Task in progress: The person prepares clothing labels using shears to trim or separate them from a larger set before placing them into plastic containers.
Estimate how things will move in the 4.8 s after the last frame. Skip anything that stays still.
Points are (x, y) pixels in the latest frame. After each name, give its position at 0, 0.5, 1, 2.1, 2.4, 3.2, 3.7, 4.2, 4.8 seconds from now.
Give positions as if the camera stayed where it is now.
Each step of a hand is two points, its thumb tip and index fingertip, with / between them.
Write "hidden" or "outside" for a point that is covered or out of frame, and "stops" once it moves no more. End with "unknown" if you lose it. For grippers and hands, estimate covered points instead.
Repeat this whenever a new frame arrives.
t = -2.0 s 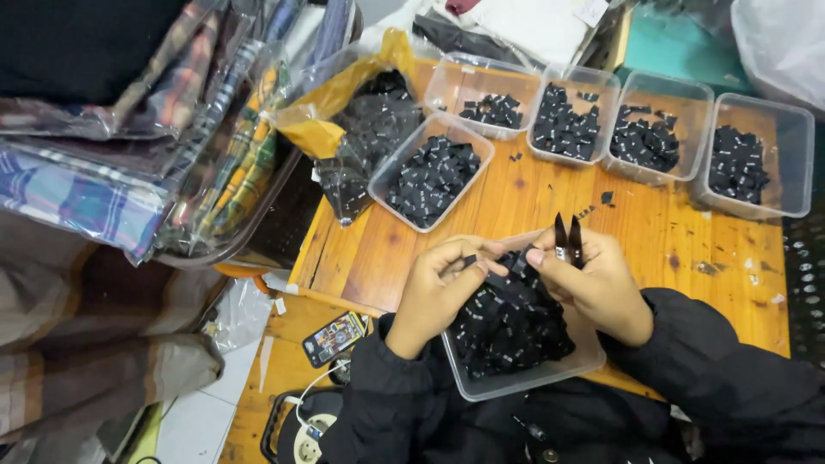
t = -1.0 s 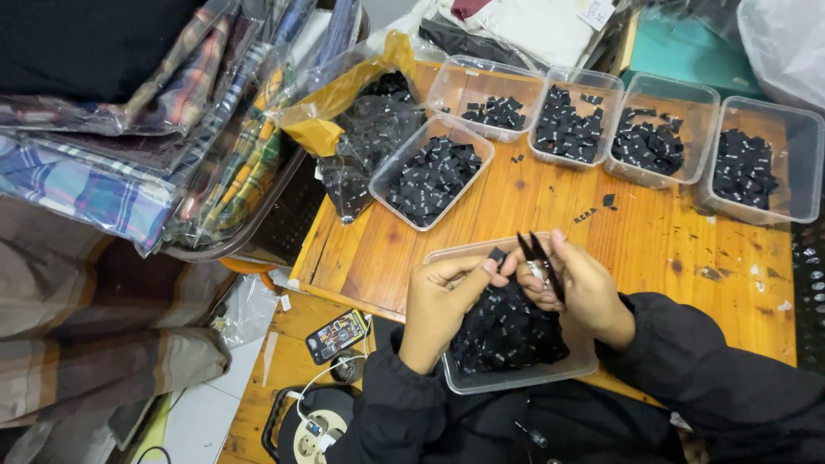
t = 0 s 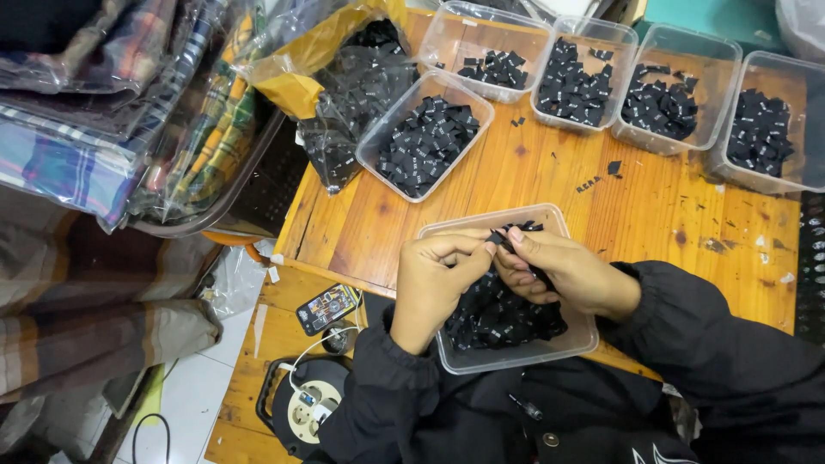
black thread snips: (526, 259) (525, 259) (525, 259) (538, 233) (532, 237) (538, 229) (525, 254) (518, 260) (518, 258)
left hand: (494, 243)/(494, 243) (494, 243)/(497, 243) (493, 244)/(493, 244) (494, 243)/(491, 243) (484, 237)/(481, 237) (506, 256)/(493, 245) (493, 247)/(494, 238) (504, 246)/(500, 241) (496, 244)/(495, 239)
right hand: (506, 225)/(518, 267) (506, 224)/(520, 269) (508, 227)/(520, 271) (506, 247)/(502, 243) (504, 254)/(502, 253) (509, 243)/(509, 239) (524, 222)/(505, 251) (504, 230)/(506, 275) (505, 225)/(511, 272)

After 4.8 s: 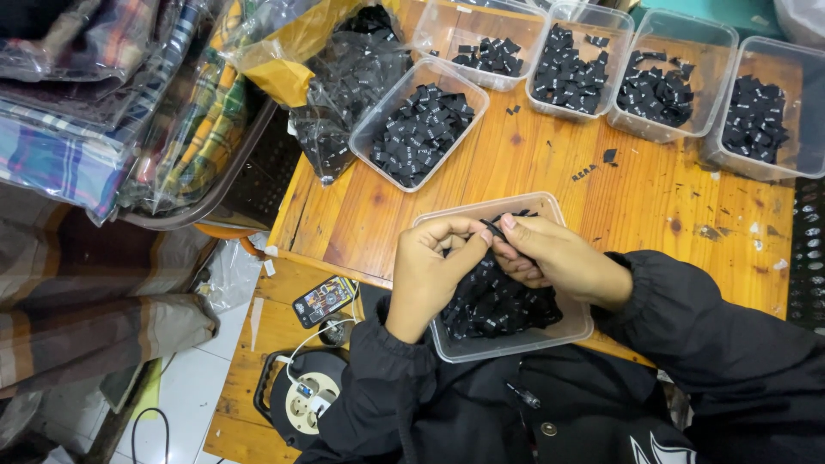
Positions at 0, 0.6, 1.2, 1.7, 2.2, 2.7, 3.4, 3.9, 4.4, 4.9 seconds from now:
black thread snips: (513, 246) (514, 248) (512, 246) (512, 247) (511, 247) (531, 218) (572, 113) (510, 102) (529, 258) (559, 292)
small black clothing label: (487, 226) (487, 226) (485, 224) (485, 225) (485, 225) (489, 229) (506, 139) hidden hidden hidden
small black clothing label: hidden hidden hidden hidden hidden hidden hidden (465, 238) (493, 253) (504, 256)
left hand: (490, 232)/(490, 227) (482, 230)/(482, 223) (483, 232)/(483, 224) (484, 231)/(483, 223) (486, 230)/(483, 225) (483, 227)/(487, 220) (459, 237)/(474, 196) (404, 210)/(464, 192) (428, 226)/(488, 209) (498, 263)/(505, 254)
right hand: (500, 213)/(506, 260) (497, 217)/(507, 260) (498, 217)/(509, 260) (499, 215)/(513, 260) (499, 216)/(513, 258) (493, 230)/(492, 220) (525, 129)/(528, 117) (462, 116)/(463, 102) (485, 257)/(475, 253) (536, 254)/(509, 255)

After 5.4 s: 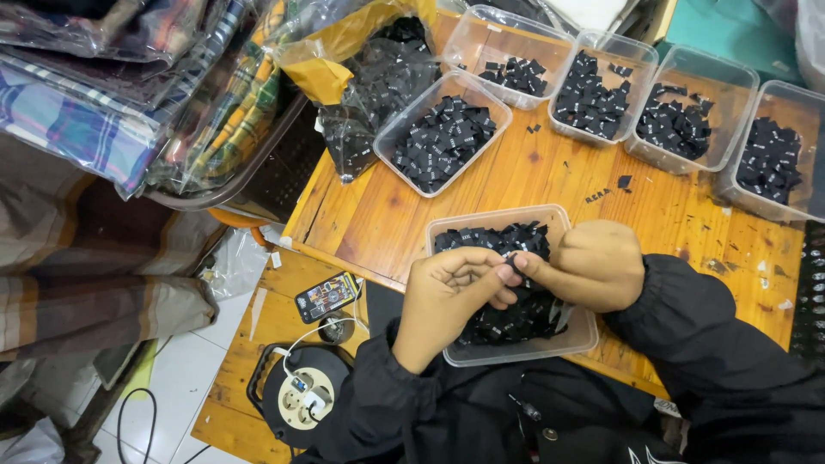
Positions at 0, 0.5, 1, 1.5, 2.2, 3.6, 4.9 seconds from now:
black thread snips: (559, 311) (526, 266) (541, 260) (529, 267) (534, 261) (552, 243) (537, 228)
small black clothing label: (511, 259) (494, 251) (491, 249) (496, 252) (495, 251) (499, 260) (506, 256)
left hand: (509, 271)/(509, 263) (491, 256)/(487, 257) (487, 254)/(486, 256) (490, 259)/(490, 256) (489, 255)/(491, 250) (502, 267)/(495, 264) (505, 263)/(505, 255)
right hand: (521, 255)/(522, 262) (524, 242)/(516, 287) (527, 231)/(528, 272) (517, 242)/(528, 285) (526, 229)/(526, 277) (514, 267)/(511, 257) (524, 237)/(517, 255)

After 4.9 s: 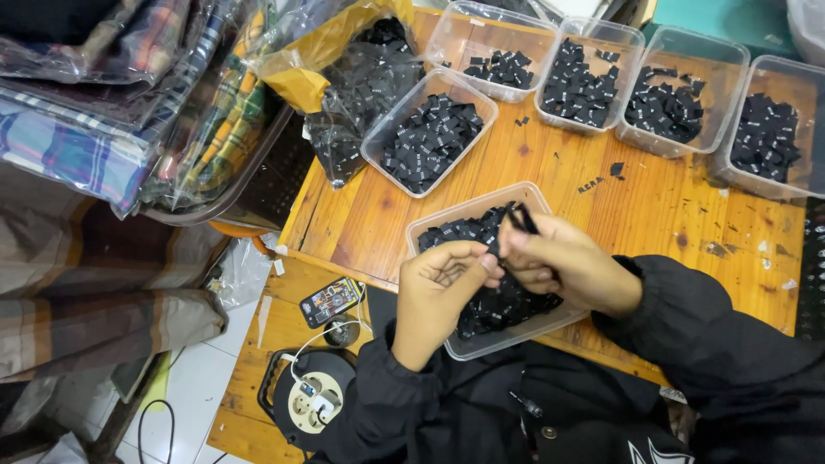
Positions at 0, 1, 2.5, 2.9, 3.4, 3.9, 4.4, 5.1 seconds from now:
black thread snips: (523, 223) (511, 265) (509, 266) (510, 266) (511, 267) (512, 266) (533, 232) (585, 240)
small black clothing label: (494, 253) (483, 249) (483, 251) (484, 251) (485, 252) (485, 251) (489, 251) (554, 251)
left hand: (493, 259)/(492, 251) (481, 254)/(481, 253) (481, 255)/(481, 255) (481, 257)/(481, 255) (483, 258)/(483, 256) (483, 257)/(483, 253) (486, 254)/(491, 248) (497, 320)/(507, 284)
right hand: (511, 232)/(505, 251) (495, 241)/(509, 278) (495, 241)/(513, 279) (495, 243)/(513, 279) (496, 243)/(513, 281) (496, 239)/(514, 277) (494, 252)/(492, 242) (550, 255)/(548, 247)

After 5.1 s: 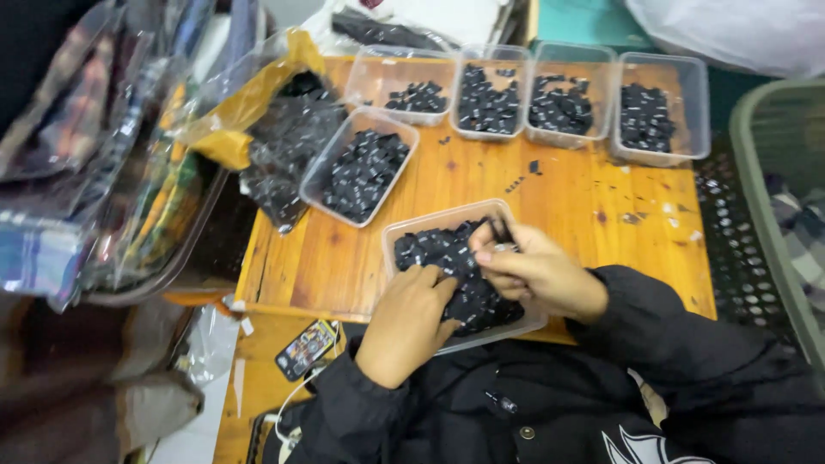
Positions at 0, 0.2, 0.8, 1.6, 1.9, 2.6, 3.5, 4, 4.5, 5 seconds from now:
black thread snips: (503, 235) (632, 163) (577, 194) (503, 238) (497, 256) (618, 194) (549, 243) (508, 238) (492, 268) (479, 276)
small black clothing label: hidden hidden (456, 250) (472, 248) (465, 280) hidden hidden hidden hidden hidden
small black clothing label: hidden hidden hidden hidden hidden hidden (452, 286) (457, 275) (456, 272) (451, 269)
left hand: (451, 325)/(452, 290) (428, 299)/(440, 308) (454, 258)/(461, 253) (456, 274)/(447, 236) (465, 293)/(467, 272) (429, 275)/(433, 273) (445, 285)/(461, 287) (455, 287)/(459, 263) (456, 280)/(457, 264) (448, 275)/(453, 263)
right hand: (476, 254)/(474, 248) (595, 154)/(592, 158) (538, 196)/(533, 189) (473, 254)/(471, 251) (474, 280)/(474, 280) (596, 176)/(594, 202) (514, 243)/(502, 249) (479, 258)/(482, 256) (488, 232)/(465, 273) (465, 253)/(472, 291)

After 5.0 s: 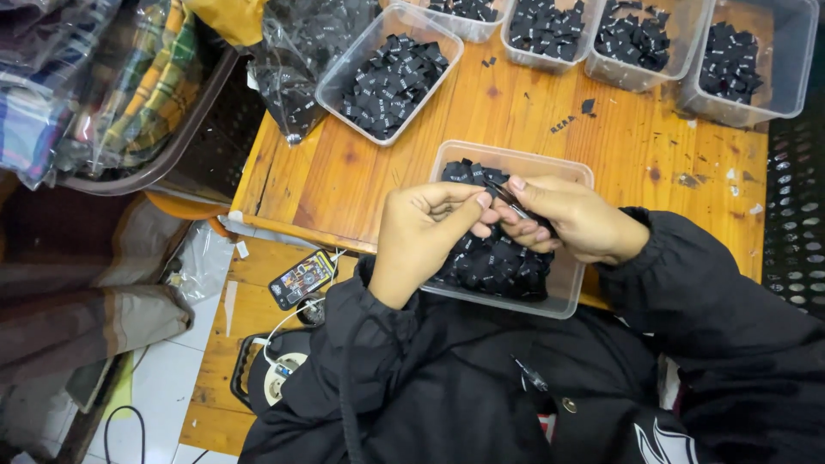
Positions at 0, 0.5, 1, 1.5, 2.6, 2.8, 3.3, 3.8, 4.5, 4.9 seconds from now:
black thread snips: (520, 206) (523, 209) (520, 206) (521, 208) (519, 211) (518, 211) (535, 185) (536, 183) (539, 169) (534, 196)
small black clothing label: (490, 192) (493, 193) (493, 193) (493, 192) (493, 196) (492, 196) (496, 195) (492, 195) (492, 191) (507, 171)
left hand: (487, 198)/(493, 186) (488, 198)/(491, 187) (489, 197)/(492, 189) (489, 198)/(494, 190) (487, 202)/(493, 193) (486, 202)/(495, 193) (489, 196)/(487, 179) (491, 194)/(490, 181) (492, 192)/(487, 185) (503, 175)/(503, 160)
right hand: (509, 177)/(507, 224) (507, 177)/(513, 228) (503, 179)/(515, 228) (504, 177)/(519, 225) (503, 184)/(524, 226) (504, 184)/(525, 228) (499, 220)/(492, 191) (496, 207)/(493, 199) (505, 181)/(503, 191) (536, 163)/(518, 211)

